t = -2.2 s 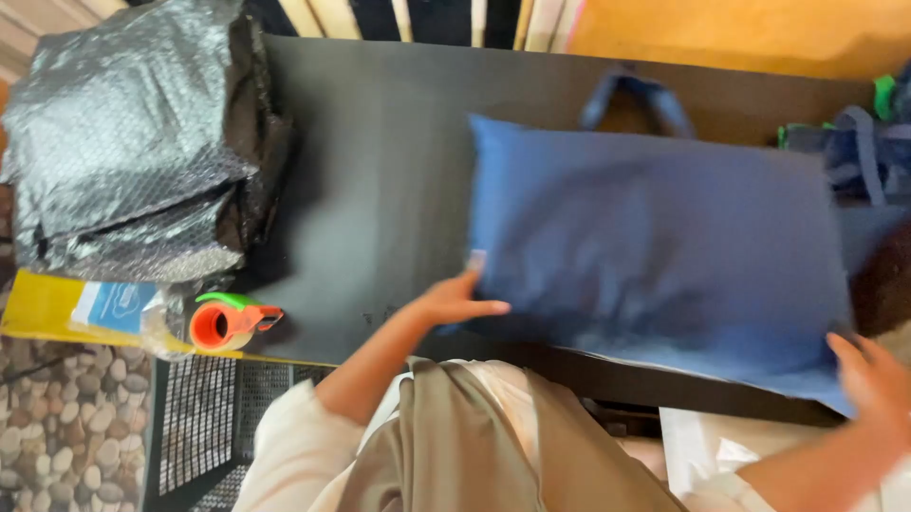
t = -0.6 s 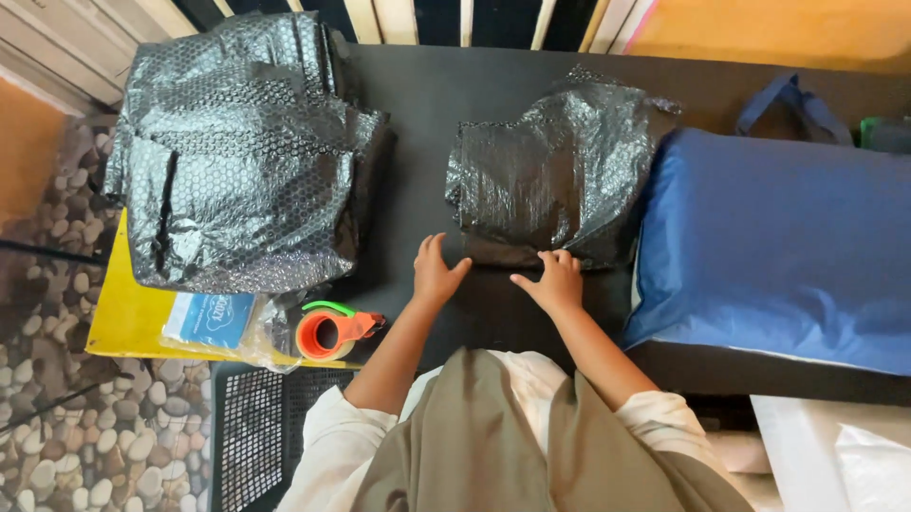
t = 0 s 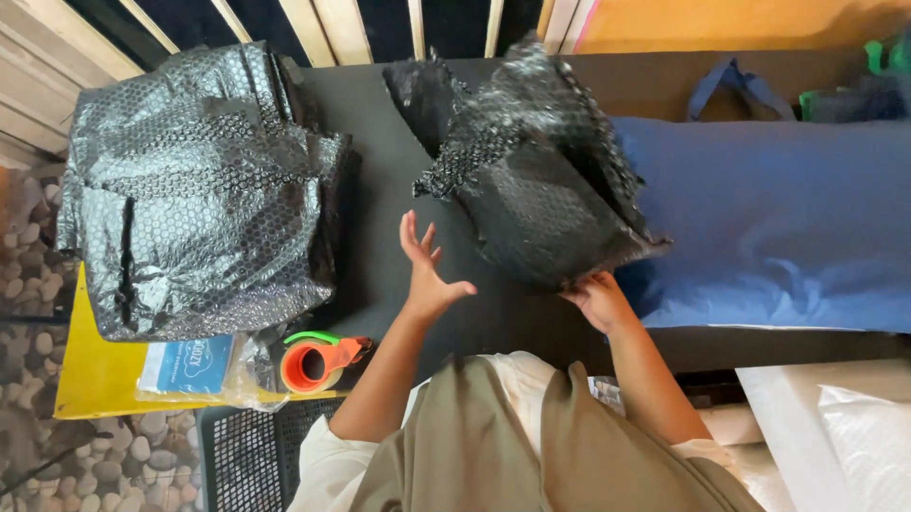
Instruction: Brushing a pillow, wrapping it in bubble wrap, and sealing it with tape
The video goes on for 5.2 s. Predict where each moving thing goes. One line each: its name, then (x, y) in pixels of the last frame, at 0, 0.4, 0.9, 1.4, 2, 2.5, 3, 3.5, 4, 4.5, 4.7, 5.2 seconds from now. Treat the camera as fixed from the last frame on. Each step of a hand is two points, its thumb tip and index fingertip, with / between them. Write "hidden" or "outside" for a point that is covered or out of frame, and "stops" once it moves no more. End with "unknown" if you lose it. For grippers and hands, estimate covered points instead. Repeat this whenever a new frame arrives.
black bubble wrap sheet: (534, 178) (536, 189) (423, 231) (539, 214) (498, 245) (493, 231) (489, 253) (491, 192) (457, 235) (456, 275) (463, 284) (418, 233)
left hand: (479, 292)/(403, 217) (444, 244)/(416, 227) (478, 274)/(460, 264) (459, 322)/(442, 256) (462, 223)/(452, 223) (539, 305)/(516, 237) (501, 283)/(513, 271) (148, 248)/(186, 216) outside (289, 249)/(187, 214) (328, 304)/(290, 258) (62, 240)/(67, 262)
right hand: (575, 280)/(570, 267) (602, 275)/(571, 266) (493, 326)/(524, 233) (656, 226)/(633, 215) (566, 329)/(528, 320) (553, 284)/(568, 215) (552, 267)/(550, 257) (757, 236)/(774, 213) (705, 257)/(703, 241) (708, 288)/(681, 245) (730, 309)/(715, 267) (719, 282)/(716, 271)

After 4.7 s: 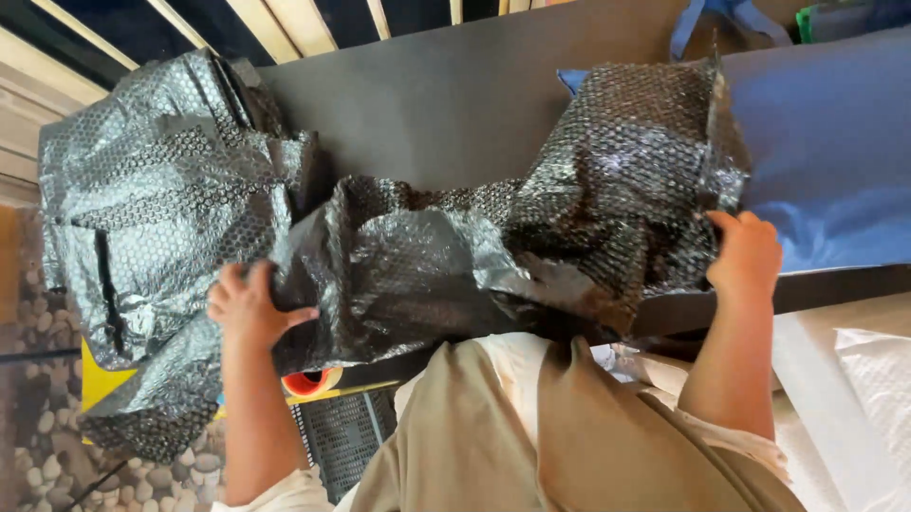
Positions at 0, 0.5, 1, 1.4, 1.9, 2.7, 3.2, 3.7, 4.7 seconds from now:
blue pillow in a cover with handles: (804, 159) (804, 159) (804, 159) (804, 159) outside outside outside outside (689, 164)
black bubble wrap sheet: (434, 270) (384, 223) (322, 199) (304, 200) (352, 237) (458, 227) (445, 232) (443, 208) (385, 217)
left hand: (309, 306)/(264, 264) (33, 280)/(46, 299) (60, 250)/outside (308, 254)/(277, 261) (432, 265)/(415, 245) (650, 216)/(646, 180) (476, 259)/(455, 247) (314, 101)/(309, 129) (184, 321)/(188, 291)
right hand: (727, 256)/(708, 214) (711, 230)/(708, 218) (563, 241)/(549, 205) (518, 267)/(524, 257) (638, 222)/(675, 205) (802, 132)/(851, 148) (636, 201)/(667, 209) (677, 213)/(713, 221) (626, 236)/(657, 237)

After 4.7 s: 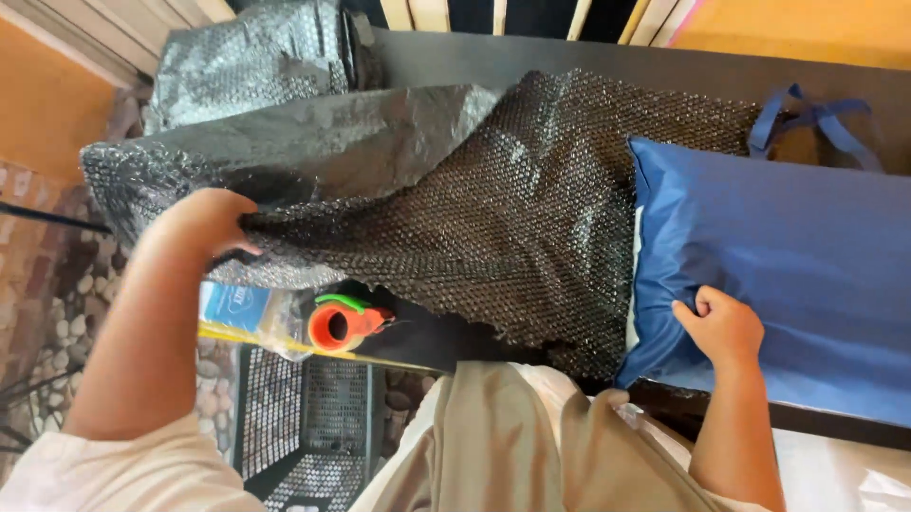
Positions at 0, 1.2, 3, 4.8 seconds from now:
blue pillow in a cover with handles: (804, 284) (789, 283) (725, 234) (710, 242)
black bubble wrap sheet: (455, 213) (403, 189) (447, 172) hidden
left hand: (249, 250)/(258, 223) (346, 144)/(337, 93) (570, 243)/(543, 203) (622, 249)/(570, 226)
right hand: (679, 305)/(712, 318) (685, 303)/(709, 323) outside unknown

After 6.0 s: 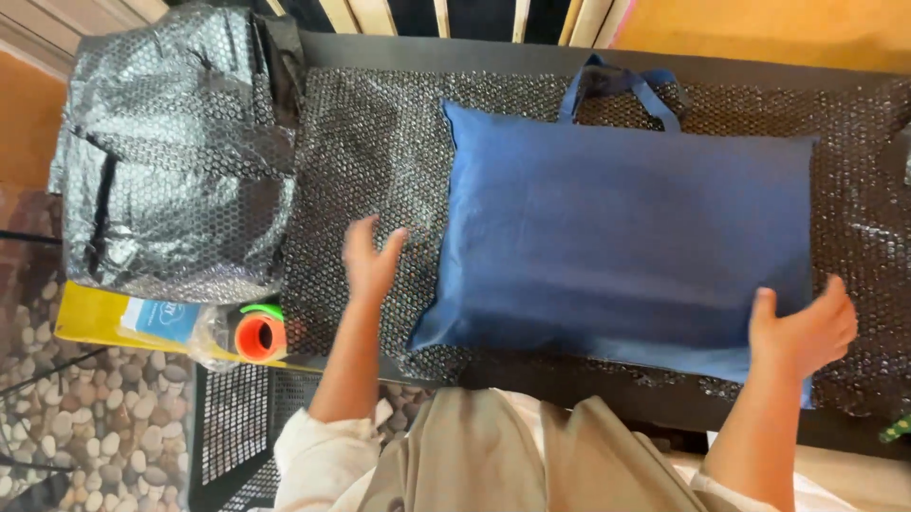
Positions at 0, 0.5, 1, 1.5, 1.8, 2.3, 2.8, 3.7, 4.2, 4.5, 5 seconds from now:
black bubble wrap sheet: (598, 228) (578, 231) (587, 239) (671, 233) (673, 246) (667, 244) (662, 242) (652, 234) (665, 235) (666, 247) (669, 252)
left hand: (397, 234)/(375, 218) (308, 264)/(279, 242) (347, 267)/(344, 204) (534, 294)/(566, 249) (537, 311)/(560, 270) (427, 371)/(424, 333) (430, 363)/(422, 343) (393, 379)/(384, 372) (459, 347)/(452, 324) (459, 349)/(455, 332) (484, 331)/(492, 306)
right hand: (761, 288)/(821, 279) (438, 317)/(432, 314) (452, 294)/(451, 272) (568, 240)/(593, 211) (510, 158)/(525, 111) (526, 162)/(529, 131) (522, 167)/(526, 136) (511, 195)/(521, 151) (515, 285)/(508, 269) (534, 338)/(535, 290) (553, 319)/(553, 312)

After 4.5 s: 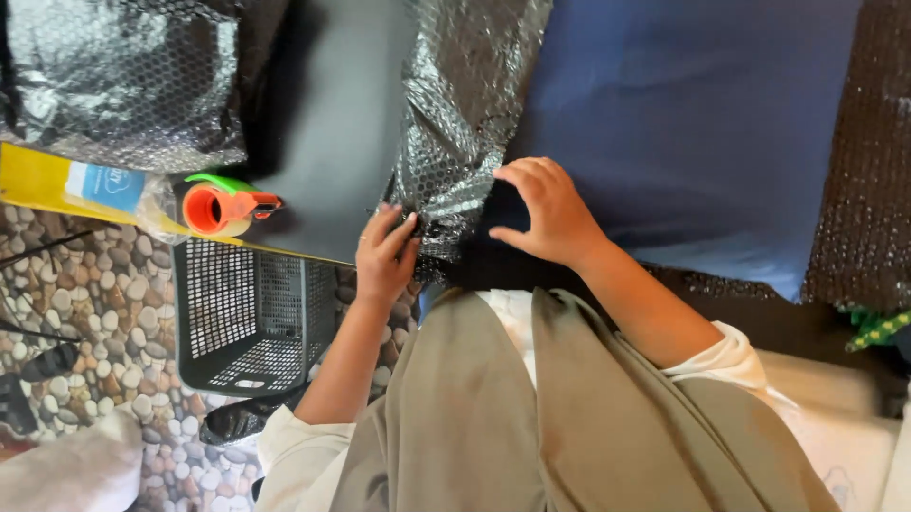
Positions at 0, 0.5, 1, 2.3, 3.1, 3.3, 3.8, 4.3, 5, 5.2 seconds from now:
black bubble wrap sheet: (662, 135) (667, 140) (686, 121) (675, 82) (650, 116) (656, 129) (667, 124) (680, 111) stops
left hand: (419, 237)/(415, 217) (446, 219)/(453, 188) (450, 231)/(395, 173) (440, 237)/(378, 164) (432, 216)/(388, 157) (447, 187)/(417, 130) (476, 191)/(456, 135) (504, 214)/(479, 143) (494, 206)/(477, 145) (495, 206)/(477, 145)
right hand: (495, 225)/(499, 169) (518, 206)/(518, 197) (671, 175)/(691, 151) (540, 184)/(534, 151) (466, 206)/(464, 173) (487, 179)/(484, 163) (490, 178)/(491, 177) (495, 160)/(491, 154) (711, 140)/(717, 126) (686, 140)/(680, 136)

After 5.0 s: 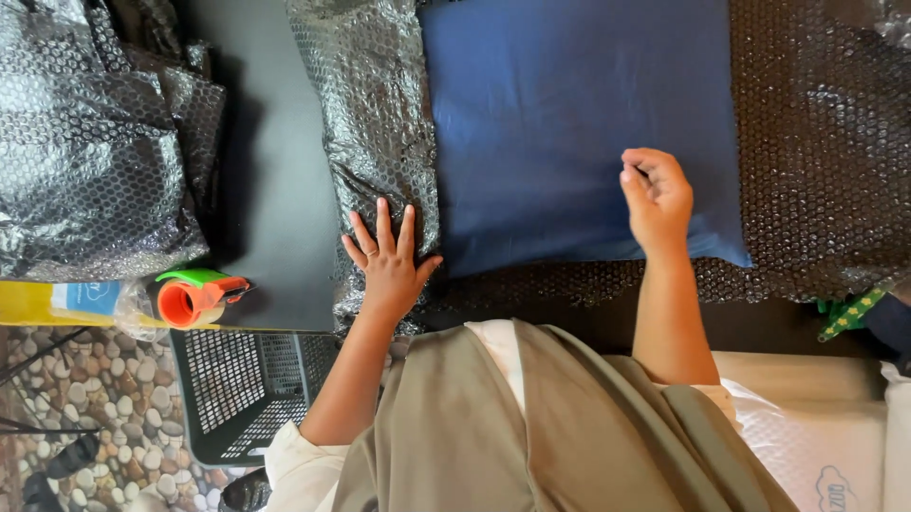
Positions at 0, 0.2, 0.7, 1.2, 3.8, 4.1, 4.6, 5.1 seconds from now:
black bubble wrap sheet: (591, 149) (591, 149) (591, 149) (597, 151) (70, 223) (197, 162) (368, 177) (402, 134)
left hand: (440, 259)/(410, 208) (441, 259)/(409, 208) (441, 259)/(409, 209) (290, 241)/(296, 238) (37, 370)/(24, 336) (215, 315)/(207, 252) (116, 144)/outside outside
right hand: (622, 171)/(623, 158) (599, 175)/(592, 172) (588, 180)/(589, 175) (530, 227)/(556, 176) (375, 296)/(389, 228) (292, 279)/(306, 237) (482, 228)/(496, 186) (462, 238)/(450, 225)

